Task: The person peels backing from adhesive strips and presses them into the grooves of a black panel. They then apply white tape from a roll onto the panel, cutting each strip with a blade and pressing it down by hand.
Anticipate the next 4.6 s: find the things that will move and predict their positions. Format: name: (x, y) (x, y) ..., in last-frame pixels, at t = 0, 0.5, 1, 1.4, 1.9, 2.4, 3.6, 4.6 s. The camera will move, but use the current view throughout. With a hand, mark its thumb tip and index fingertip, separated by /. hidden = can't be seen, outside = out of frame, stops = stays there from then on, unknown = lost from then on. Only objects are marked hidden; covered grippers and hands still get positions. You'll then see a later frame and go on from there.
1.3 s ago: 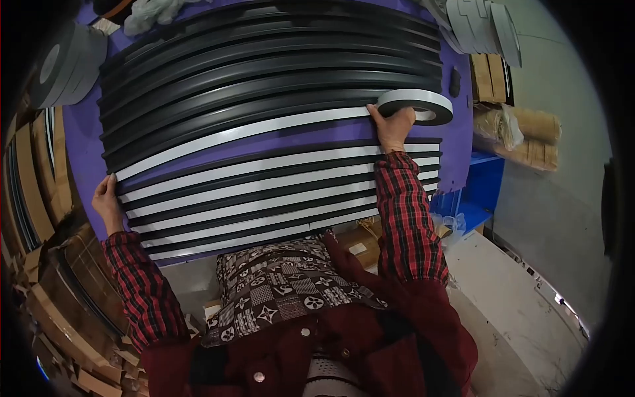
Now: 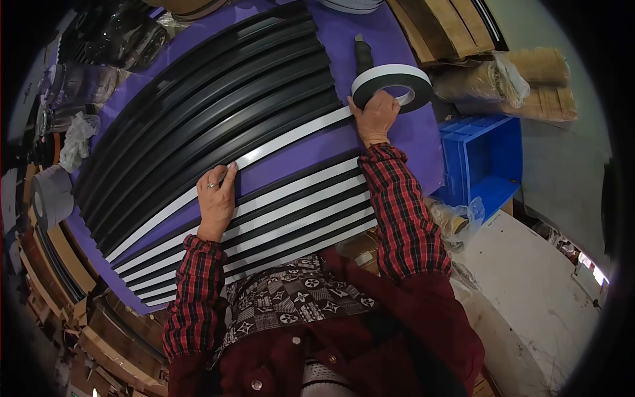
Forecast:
roll of white-backed black foam tape: (391, 89) (393, 100) (393, 100) (393, 100) (396, 100) (455, 103) (239, 137) (252, 135)
blade with black wrapped handle: (363, 56) (363, 56) (355, 122) (351, 122) (335, 44) stops
long black plastic strip: (241, 161) (241, 161) (241, 161) (241, 161) (241, 161) (225, 178) (229, 192) (229, 192)
left hand: (228, 181)/(236, 165) (325, 127)/(336, 113) (325, 127)/(334, 113) (324, 127)/(332, 114) (324, 125)/(336, 111) (325, 128)/(339, 113) (103, 259)/(102, 257) (102, 247)/(102, 246)
right hand: (351, 99)/(373, 93) (371, 56)/(391, 56) (352, 121)/(357, 114) (347, 127)/(359, 127) (366, 66)/(384, 61) (457, 85)/(466, 89) (207, 155)/(217, 143) (215, 153)/(236, 147)

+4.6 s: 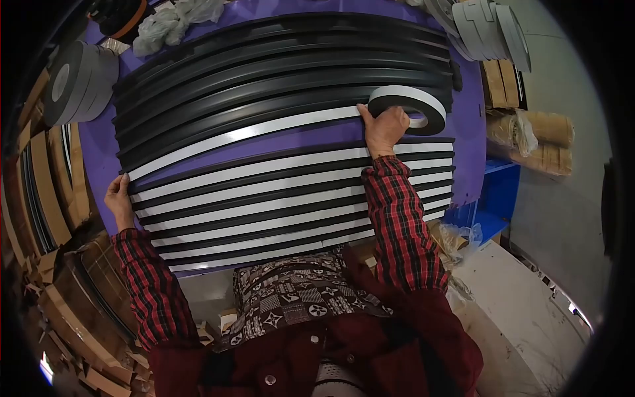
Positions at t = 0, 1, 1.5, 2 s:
roll of white-backed black foam tape: (407, 109) (483, 110) stops
blade with black wrapped handle: (456, 75) (456, 75) (456, 75) (473, 74)
left hand: (125, 175)/(124, 175) (355, 124)/(369, 108) (418, 111)/(424, 100) (439, 112)/(448, 104)
right hand: (360, 109)/(384, 112) (460, 102)/(470, 105) (462, 104)/(472, 108) (467, 77)/(477, 72)

